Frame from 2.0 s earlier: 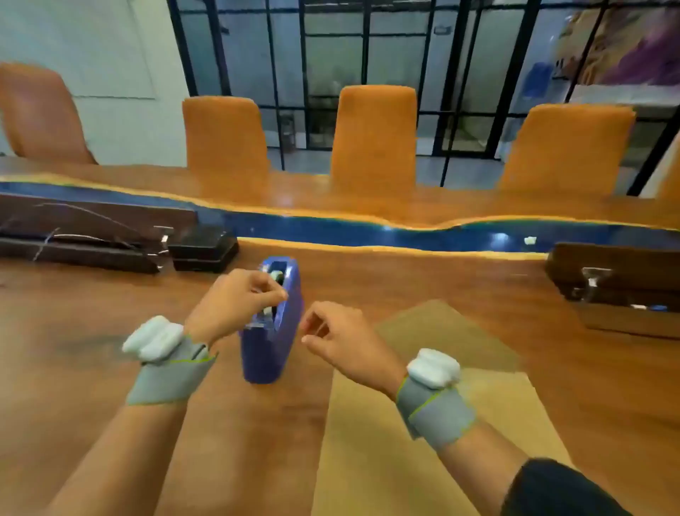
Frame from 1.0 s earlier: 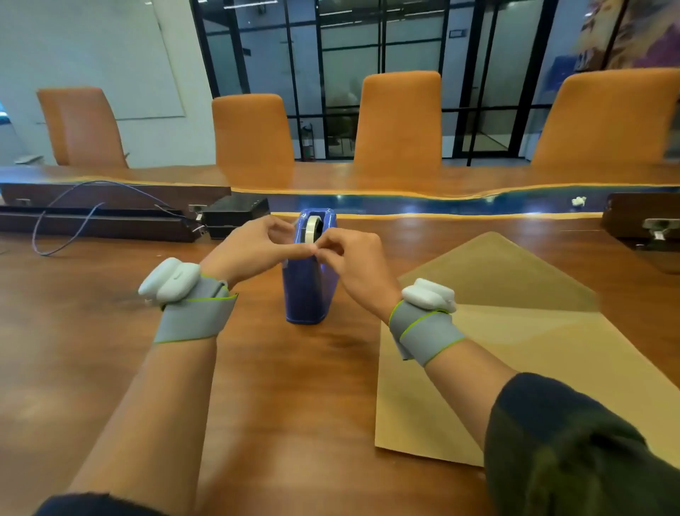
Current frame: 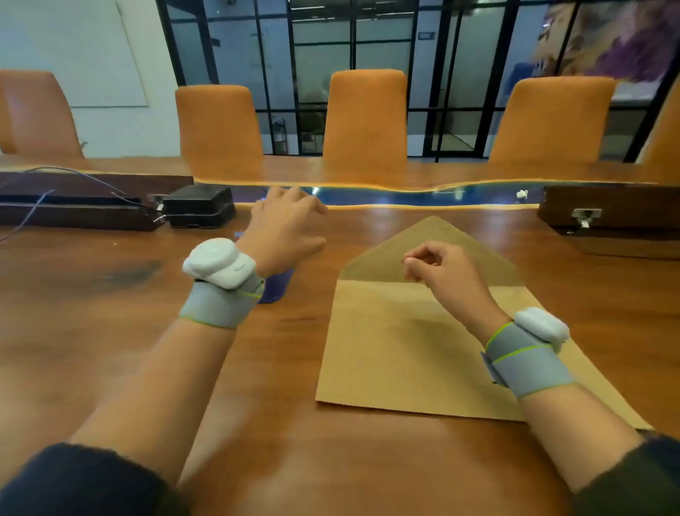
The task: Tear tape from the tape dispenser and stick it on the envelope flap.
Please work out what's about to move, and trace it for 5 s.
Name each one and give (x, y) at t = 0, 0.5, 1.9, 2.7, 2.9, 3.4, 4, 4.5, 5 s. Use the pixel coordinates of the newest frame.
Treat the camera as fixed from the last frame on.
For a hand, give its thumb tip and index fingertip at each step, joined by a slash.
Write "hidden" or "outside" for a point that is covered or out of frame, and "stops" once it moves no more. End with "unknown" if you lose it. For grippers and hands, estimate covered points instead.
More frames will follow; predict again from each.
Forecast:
brown paper envelope: (441, 335) (439, 341) (417, 335) (413, 338) stops
piece of clear tape: (405, 262) (402, 287) (416, 294) (416, 316) stops
left hand: (323, 236)/(323, 207) (362, 305)/(343, 240) (383, 294)/(395, 292) (385, 301)/(392, 304) (385, 302)/(393, 302) (381, 307)/(416, 304) stops
right hand: (406, 261)/(399, 262) (399, 286)/(397, 291) (417, 286)/(418, 287) (422, 314)/(422, 314) (421, 317)/(421, 316) (419, 319)/(416, 318) (438, 314)/(418, 323) (449, 311)/(417, 322) (452, 309)/(412, 317)

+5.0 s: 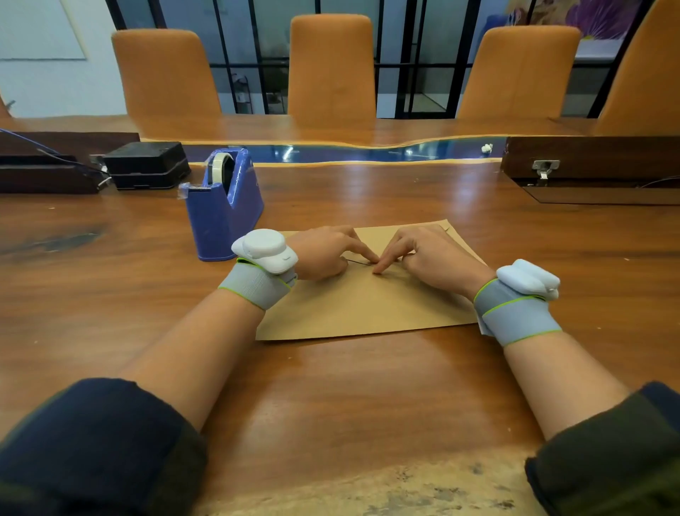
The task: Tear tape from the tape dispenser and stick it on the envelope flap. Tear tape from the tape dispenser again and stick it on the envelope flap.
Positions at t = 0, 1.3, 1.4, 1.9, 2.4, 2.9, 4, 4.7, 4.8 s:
piece of clear tape: hidden hidden hidden hidden (186, 185) (201, 161) (341, 231) (350, 222) (352, 221)
left hand: (345, 256)/(378, 256) (221, 199)/(228, 166) (213, 204)/(220, 168) (194, 213)/(186, 178) (186, 183)/(177, 182) (202, 155)/(191, 154) (337, 231)/(341, 221) (343, 204)/(334, 242) (348, 203)/(339, 238)
right hand: (412, 255)/(373, 266) (389, 255)/(372, 260) (391, 255)/(373, 260) (389, 255)/(372, 260) (390, 254)/(373, 260) (390, 253)/(372, 261) (343, 236)/(344, 238) (364, 224)/(367, 230) (367, 221)/(370, 226)

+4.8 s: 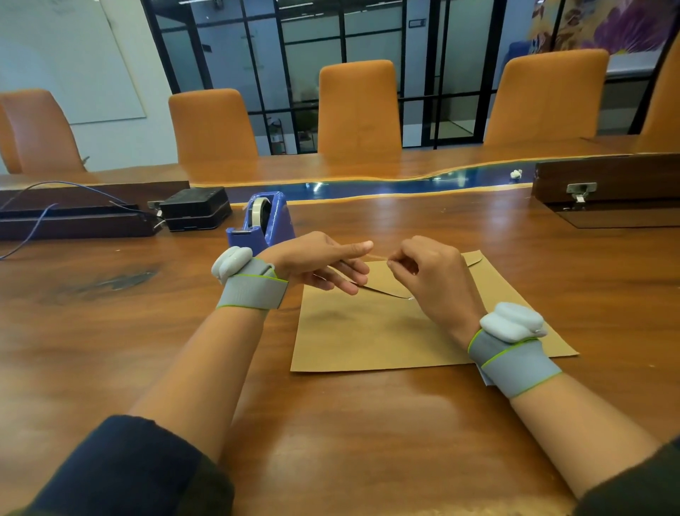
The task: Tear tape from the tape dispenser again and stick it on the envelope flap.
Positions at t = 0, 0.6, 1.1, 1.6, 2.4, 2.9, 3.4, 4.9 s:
piece of clear tape: (379, 257) (368, 258) (362, 278) (360, 283) (357, 286) stops
left hand: (375, 241)/(368, 273) (358, 246)/(353, 257) (358, 265)/(351, 272) (351, 272)/(348, 278) (353, 277)/(348, 283) (354, 277)/(346, 282) (352, 282)/(344, 286) (336, 285)/(351, 283)
right hand: (393, 257)/(397, 262) (387, 261)/(388, 245) (389, 293)/(373, 286) (390, 297)/(375, 283) (389, 295)/(363, 282) (385, 296)/(360, 286) stops

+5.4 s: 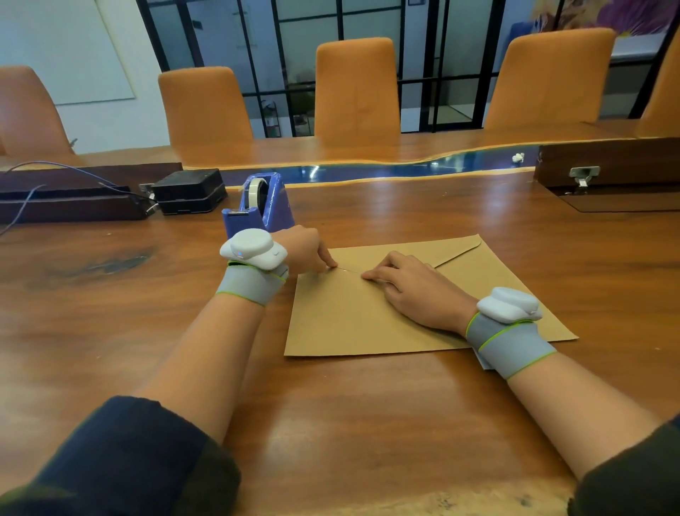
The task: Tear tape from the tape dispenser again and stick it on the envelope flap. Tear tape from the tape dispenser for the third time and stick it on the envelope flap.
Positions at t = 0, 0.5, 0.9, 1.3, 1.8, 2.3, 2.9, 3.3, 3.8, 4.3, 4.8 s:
piece of clear tape: hidden hidden hidden (242, 208) (239, 183) (335, 203) (395, 235) (418, 242) (433, 218) (430, 232) (444, 249)
left hand: (327, 263)/(337, 259) (247, 201)/(253, 199) (244, 216)/(240, 199) (242, 201)/(234, 206) (234, 161)/(230, 171) (339, 188)/(330, 194) (400, 219)/(392, 223) (421, 238)/(412, 241) (423, 217)/(422, 216) (430, 230)/(425, 226) (425, 261)/(434, 252)
right hand: (385, 281)/(361, 273) (383, 281)/(358, 272) (383, 282)/(360, 272) (384, 280)/(359, 271) (383, 279)/(358, 269) (390, 270)/(373, 258) (393, 245)/(393, 236) (415, 245)/(416, 239) (438, 215)/(427, 243) (429, 226)/(428, 234) (449, 237)/(452, 248)

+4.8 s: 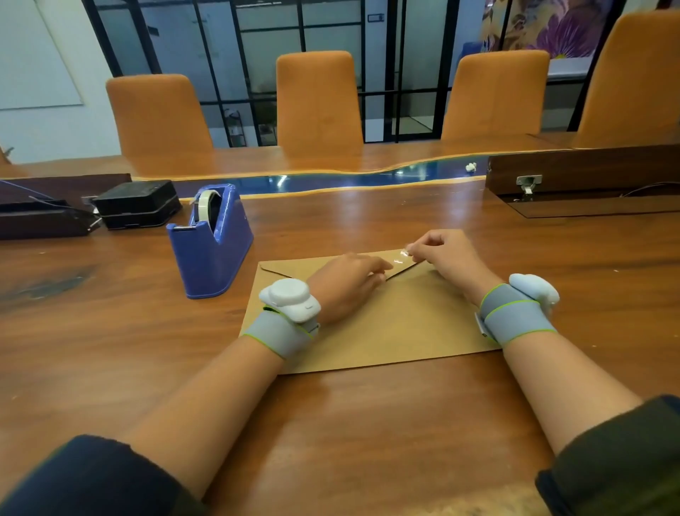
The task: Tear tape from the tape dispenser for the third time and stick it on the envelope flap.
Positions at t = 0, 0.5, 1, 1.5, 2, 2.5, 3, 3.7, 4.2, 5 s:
piece of clear tape: (401, 257) (405, 265) (403, 269) (401, 271) (400, 274) (402, 272) (403, 270) (406, 268) (405, 271) (392, 267)
left hand: (382, 270)/(391, 260) (395, 283)/(395, 275) (394, 281)/(395, 278) (395, 281)/(396, 276) (394, 282)/(393, 269) (396, 283)/(400, 269) (396, 282)/(401, 270) (395, 280)/(401, 269) (396, 282)/(400, 268) (379, 282)/(380, 259)
right hand: (405, 245)/(408, 256) (409, 255)/(411, 266) (408, 258)/(409, 267) (407, 258)/(410, 267) (407, 258)/(409, 266) (407, 258)/(409, 266) (406, 258)/(410, 265) (420, 264)/(417, 254) (429, 259)/(402, 265) (404, 259)/(400, 266)

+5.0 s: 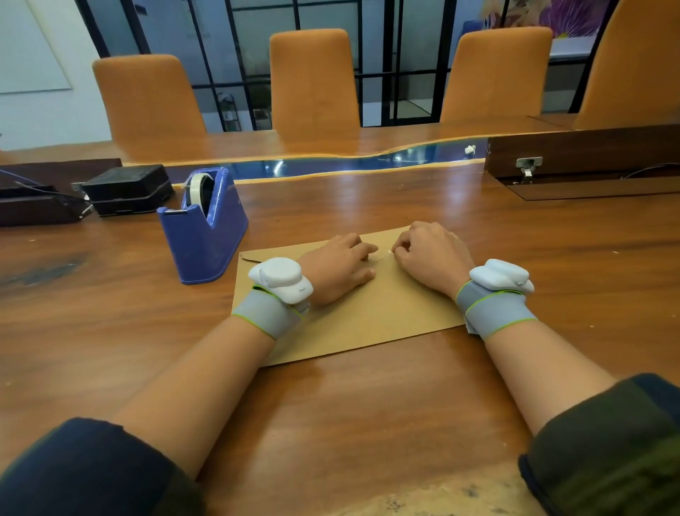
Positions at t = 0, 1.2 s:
brown paper envelope: (346, 290) (349, 241)
left hand: (376, 265)/(377, 243) (343, 263)/(322, 243)
right hand: (402, 242)/(397, 250) (378, 247)/(388, 244)

